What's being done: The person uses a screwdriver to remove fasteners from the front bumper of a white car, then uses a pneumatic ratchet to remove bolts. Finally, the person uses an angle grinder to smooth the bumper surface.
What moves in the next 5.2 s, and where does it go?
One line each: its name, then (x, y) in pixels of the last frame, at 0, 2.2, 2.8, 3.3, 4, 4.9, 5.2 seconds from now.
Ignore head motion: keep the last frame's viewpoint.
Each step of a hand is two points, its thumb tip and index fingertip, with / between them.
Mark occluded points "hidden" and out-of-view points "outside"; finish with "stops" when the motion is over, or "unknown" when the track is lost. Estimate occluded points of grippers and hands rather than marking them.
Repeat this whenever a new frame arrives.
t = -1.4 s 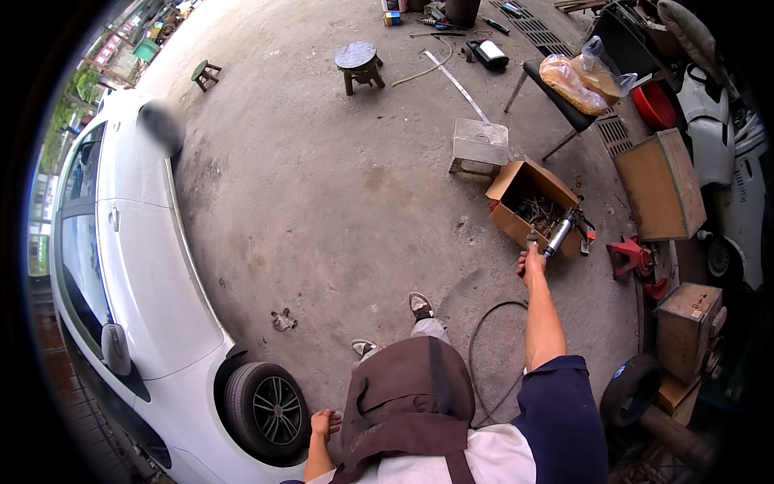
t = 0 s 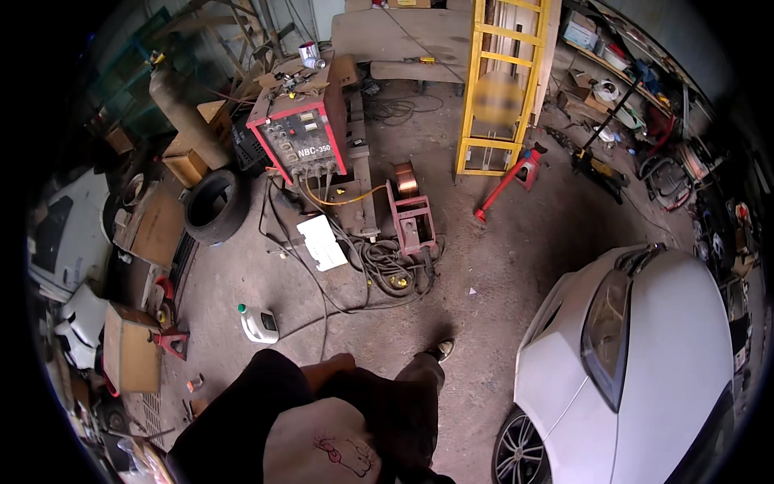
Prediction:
left hand: (353, 367)/(350, 365) (612, 182)/(612, 182) (649, 207)/(647, 206) (674, 250)/(670, 247) (692, 251)/(691, 251) (674, 282)/(671, 280) (678, 294)/(674, 291)
right hand: (424, 442)/(420, 443) (609, 266)/(608, 270) (665, 281)/(662, 282) (681, 293)/(677, 295) (685, 328)/(683, 328) (672, 309)/(667, 316) (675, 314)/(672, 314)

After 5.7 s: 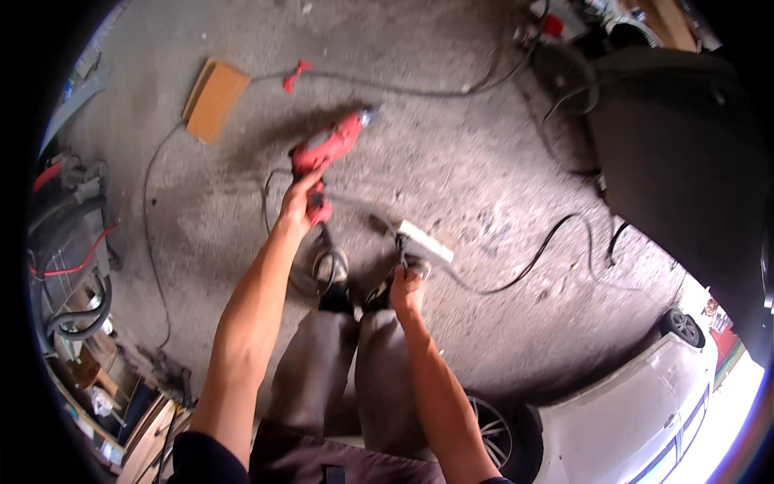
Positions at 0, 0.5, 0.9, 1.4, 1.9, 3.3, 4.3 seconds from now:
red electric drill: (324, 152) (260, 260) (219, 345) hidden hidden hidden hidden
left hand: (319, 172)/(316, 180) (258, 284)/(254, 284) (244, 346)/(236, 334) outside unknown
right hand: (398, 264)/(397, 275) (382, 283)/(382, 292) (389, 335)/(378, 341) outside unknown

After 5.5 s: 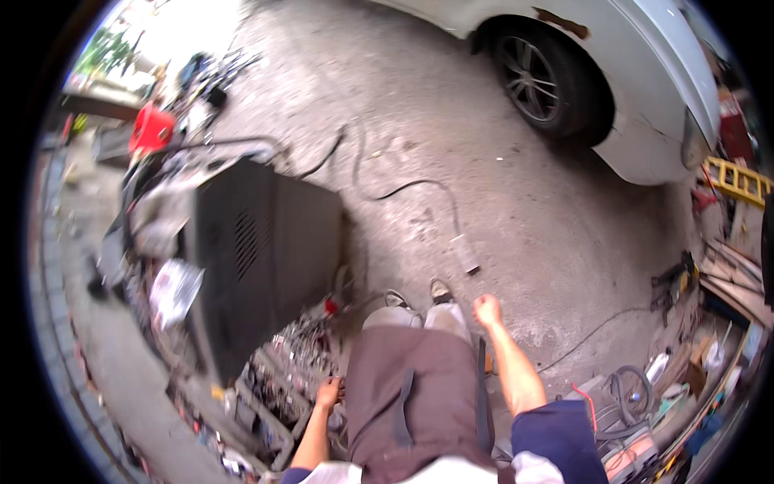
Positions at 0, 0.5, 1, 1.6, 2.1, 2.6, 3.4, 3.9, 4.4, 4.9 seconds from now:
white power strip: (464, 253) (464, 253) hidden hidden (391, 89) (282, 55) (230, 83) (226, 84) (256, 63) (244, 88)
left hand: (341, 377)/(344, 381) (385, 306)/(368, 294) (398, 281)/(381, 272) (408, 263)/(390, 259) (341, 126)/(349, 134) (269, 68)/(287, 48) (210, 75)/(224, 65) (201, 89)/(215, 84) (174, 171)/(179, 174) (189, 181)/(191, 189)
right hand: (474, 298)/(474, 302) (431, 273)/(433, 275) (428, 209)/(425, 221) (446, 192)/(442, 197) (399, 127)/(403, 132) (358, 11)/(369, 9) (265, 10)/(274, 11) (207, 42)/(214, 44) (236, 54)/(241, 54) (230, 66)/(235, 68)

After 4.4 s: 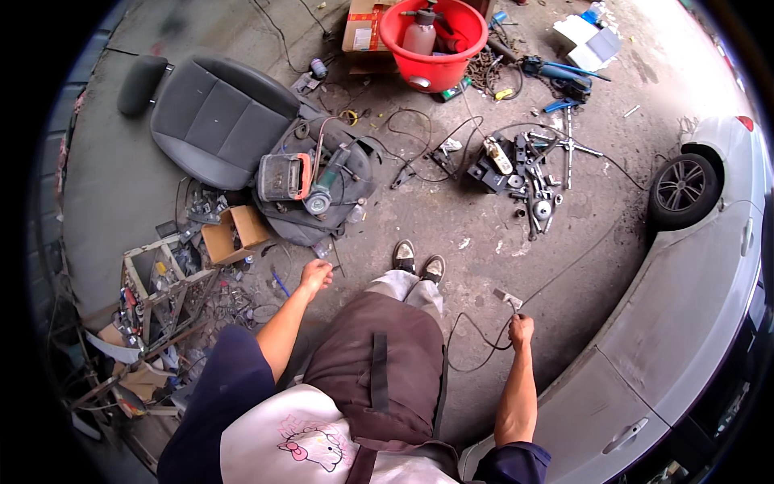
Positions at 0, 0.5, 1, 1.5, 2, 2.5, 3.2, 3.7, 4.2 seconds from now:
white power strip: (508, 298) (489, 256) (442, 270) (465, 244) (474, 225) stops
green angle grinder: (328, 179) (328, 179) (334, 169) (328, 170) (306, 246) (262, 296) (257, 324) (249, 315) (241, 304)
left hand: (331, 266)/(331, 266) (335, 253)/(327, 247) (339, 190)/(324, 173) (337, 178)/(325, 166) (311, 278)/(324, 251) (271, 321)/(278, 301) (261, 348)/(265, 334) (248, 373)/(261, 359) (248, 332)/(265, 321)
right hand: (513, 317)/(510, 319) (504, 293)/(502, 292) (466, 290)/(465, 292) (483, 289)/(486, 289) (431, 172)/(408, 169) (540, 164)/(532, 161) (399, 219)/(415, 222) (462, 171)/(458, 175) (414, 246)/(412, 249)

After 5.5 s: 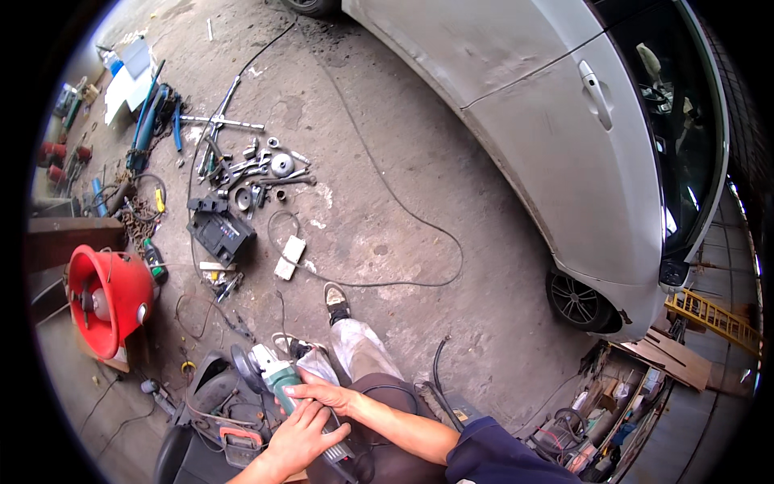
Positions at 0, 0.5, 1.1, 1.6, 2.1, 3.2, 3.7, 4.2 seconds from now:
white power strip: (289, 258) (289, 258) (289, 258) (289, 258) (289, 258) (340, 220) (374, 219) (368, 206)
green angle grinder: (288, 390) (286, 348) (236, 380) (224, 388) (250, 364) (256, 339) (249, 335) (245, 330)
left hand: (324, 441)/(347, 431) (298, 390)/(310, 368) (250, 409)/(255, 401) (236, 403)/(242, 398) (260, 373)/(269, 374) (265, 351)/(274, 350) (256, 350)/(265, 349) (253, 343)/(261, 343)
right hand: (291, 386)/(279, 377) (278, 345)/(290, 325) (392, 279)/(389, 287) (402, 229)/(420, 227) (311, 288)/(320, 284) (349, 247)/(336, 264) (377, 228)/(379, 241) (359, 221)/(375, 218)

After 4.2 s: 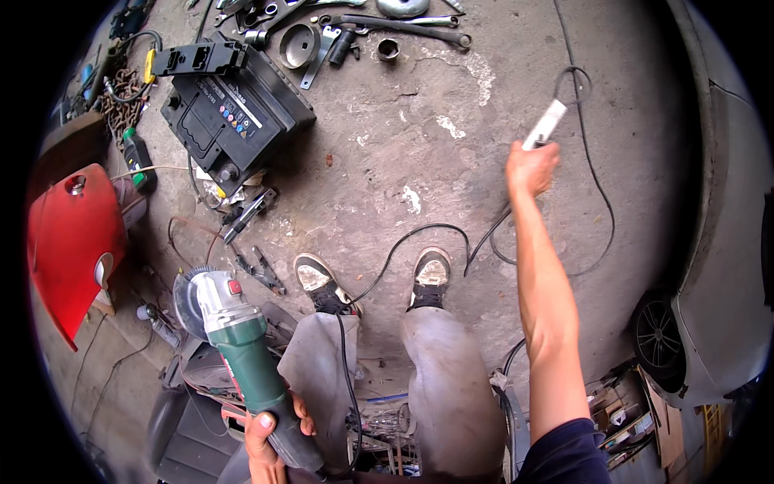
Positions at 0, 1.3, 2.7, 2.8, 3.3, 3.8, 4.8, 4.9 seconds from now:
white power strip: (543, 127) (439, 117) (522, 251) (522, 251) (522, 251) hidden hidden hidden
green angle grinder: (250, 363) (245, 362) outside outside outside hidden outside outside
right hand: (514, 144)/(543, 151) (419, 152)/(424, 152) outside outside unknown

